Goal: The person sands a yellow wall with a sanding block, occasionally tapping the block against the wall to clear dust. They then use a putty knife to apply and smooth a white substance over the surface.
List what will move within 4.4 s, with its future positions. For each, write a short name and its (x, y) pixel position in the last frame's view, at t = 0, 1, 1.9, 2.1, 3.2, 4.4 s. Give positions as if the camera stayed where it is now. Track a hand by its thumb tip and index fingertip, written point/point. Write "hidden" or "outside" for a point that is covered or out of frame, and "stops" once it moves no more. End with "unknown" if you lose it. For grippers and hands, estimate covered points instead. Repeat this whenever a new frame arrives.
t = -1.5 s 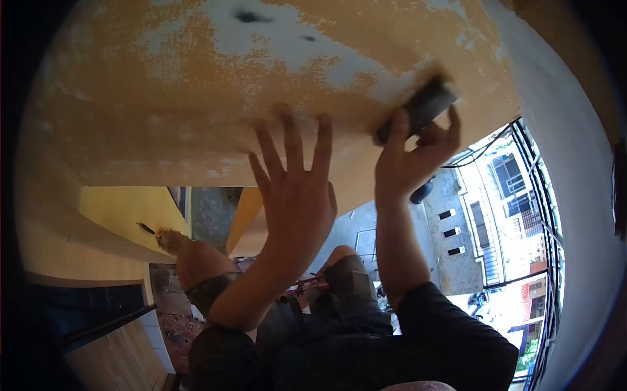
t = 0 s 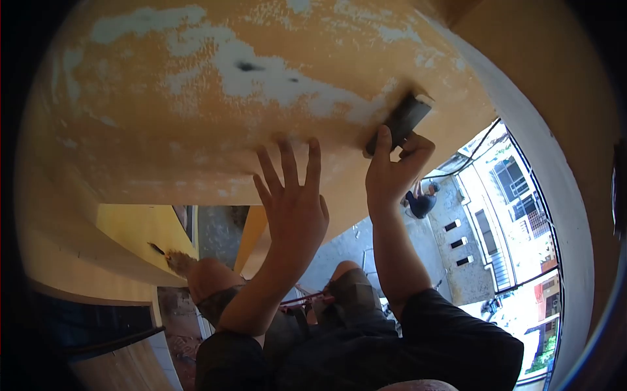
dark sanding block: (400, 122) (382, 184) (344, 246) (345, 249) (400, 197) (420, 149)
left hand: (305, 195)/(313, 141) (307, 195)/(314, 139) (308, 187)/(317, 138) (307, 186)/(315, 139) (309, 170)/(310, 137) (314, 160)/(327, 141)
right hand: (387, 122)/(410, 136) (377, 193)/(394, 196) (339, 256)/(355, 256) (337, 262)/(355, 261) (397, 203)/(408, 207) (406, 160)/(433, 142)

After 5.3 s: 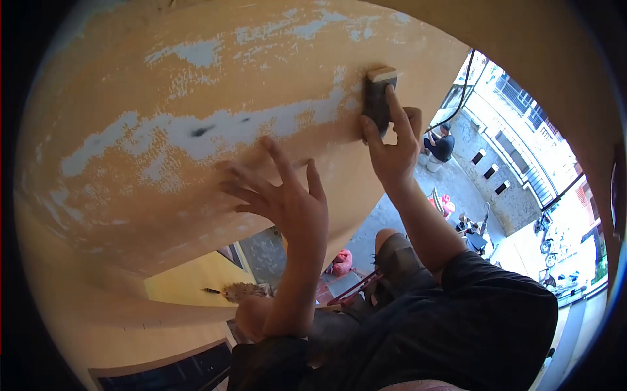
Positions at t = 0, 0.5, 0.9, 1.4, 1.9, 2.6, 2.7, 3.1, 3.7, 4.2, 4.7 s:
dark sanding block: (378, 104) (367, 125) (371, 102) (372, 104) (372, 115) (368, 107) (365, 123) (365, 110) (371, 96) (370, 163) (381, 180)
left hand: (309, 163)/(267, 138) (305, 168)/(269, 138) (306, 168)/(266, 138) (308, 171)/(268, 137) (312, 168)/(271, 137) (284, 185)/(266, 141) (285, 185)/(268, 141) (294, 169)/(273, 133) (295, 167)/(276, 132) (294, 168)/(275, 132) (278, 181)/(257, 154)
right hand: (364, 123)/(389, 89) (354, 140)/(378, 110) (354, 117)/(386, 85) (357, 126)/(382, 94) (358, 128)/(383, 96) (351, 124)/(380, 95) (352, 136)/(379, 108) (352, 123)/(380, 97) (356, 107)/(387, 80) (363, 176)/(382, 148) (384, 192)/(389, 155)

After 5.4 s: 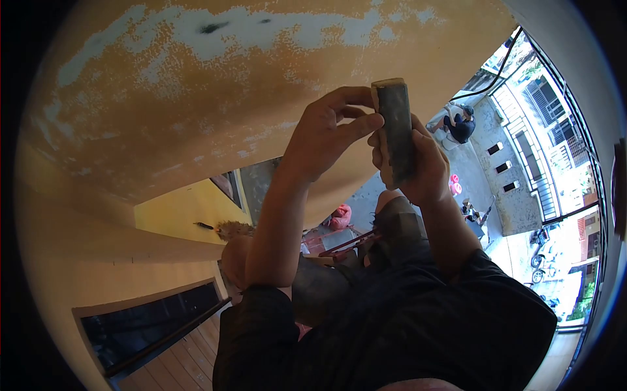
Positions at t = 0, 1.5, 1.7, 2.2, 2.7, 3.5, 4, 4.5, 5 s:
dark sanding block: (394, 132) (387, 113) (392, 112) (383, 110) (375, 103) (435, 52) (401, 64) (409, 42) (402, 59)
left hand: (380, 124)/(376, 101) (399, 134)/(380, 137) (397, 138)/(385, 137) (389, 127)/(374, 137) (382, 125)/(367, 131) (353, 98)/(334, 69) (338, 94)/(296, 39) (327, 89)/(297, 36) (324, 84)/(296, 35)
right hand: (421, 132)/(383, 111) (385, 144)/(392, 115) (387, 143)/(399, 117) (388, 141)/(394, 111) (375, 139)/(385, 106) (423, 68)/(449, 44) (385, 78)/(409, 53) (392, 62)/(418, 38) (387, 67)/(409, 44)

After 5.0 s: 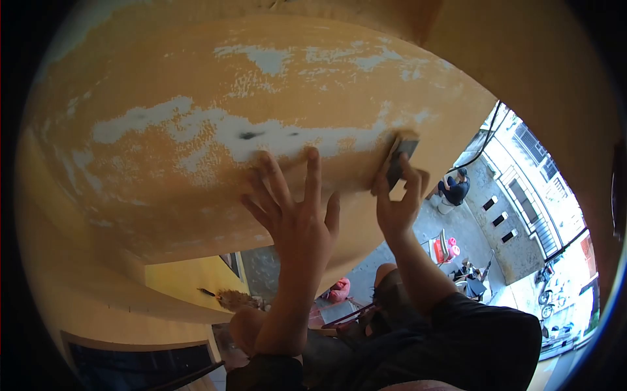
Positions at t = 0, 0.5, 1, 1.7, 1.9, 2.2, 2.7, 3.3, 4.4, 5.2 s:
dark sanding block: (397, 162) (407, 144) (415, 120) (402, 157) (404, 153) (405, 147) (412, 136) (410, 141) (422, 123) (428, 101)
right hand: (384, 169)/(403, 148) (393, 158)/(412, 135) (401, 142)/(423, 118) (390, 171)/(409, 149) (394, 161)/(413, 141) (392, 160)/(412, 137) (401, 154)/(423, 133) (397, 154)/(416, 132) (403, 140)/(437, 130) (406, 122)/(439, 127)

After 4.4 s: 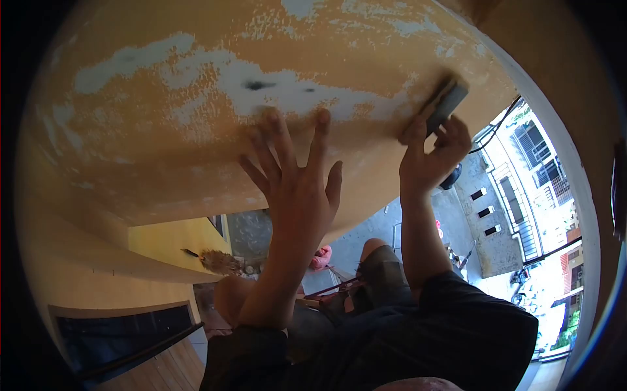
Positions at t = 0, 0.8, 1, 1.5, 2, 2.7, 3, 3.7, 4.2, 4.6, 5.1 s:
dark sanding block: (437, 109) (448, 89) (452, 83) (444, 96) (427, 119) (445, 98) (427, 130) (344, 231) (355, 224) (367, 216) (403, 197)
left hand: (336, 165)/(325, 116) (335, 166)/(329, 115) (339, 163)/(332, 112) (341, 161)/(331, 112) (337, 158)/(328, 109) (350, 170)/(332, 112) unknown
right hand: (414, 123)/(450, 120) (421, 105)/(455, 117) (429, 93)/(458, 104) (414, 107)/(441, 120) (408, 125)/(427, 136) (434, 107)/(452, 119) (409, 145)/(427, 146) (340, 241)/(355, 239) (340, 237)/(352, 234) (376, 229)/(381, 223) (408, 211)/(416, 183)

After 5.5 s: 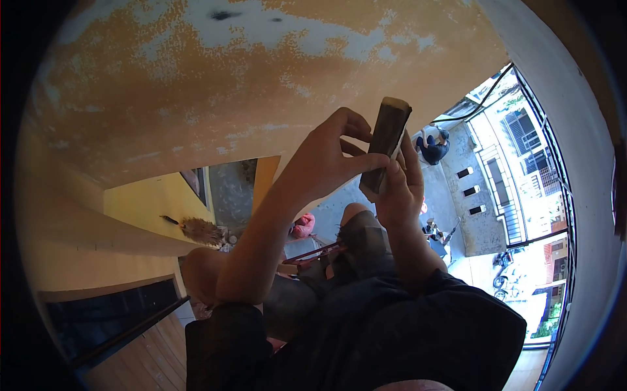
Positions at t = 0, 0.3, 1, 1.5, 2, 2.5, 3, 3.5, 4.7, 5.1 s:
dark sanding block: (385, 147) (379, 149) (380, 145) (426, 65) (406, 64) (422, 47) (400, 77) (415, 63) (435, 47) (432, 45)
left hand: (380, 162)/(366, 136) (378, 159)/(355, 132) (375, 163)/(363, 137) (303, 101)/(287, 46) (310, 105)/(290, 46) (309, 111)/(287, 47) (309, 113)/(293, 49) (310, 113)/(292, 50) (309, 115)/(303, 47) unknown
right hand: (393, 163)/(397, 129) (390, 167)/(391, 129) (380, 171)/(400, 120) (403, 79)/(443, 55) (388, 75)/(421, 47) (396, 66)/(434, 40) (381, 86)/(411, 59) (394, 79)/(427, 52) (411, 58)/(445, 31) (411, 64)/(446, 37)

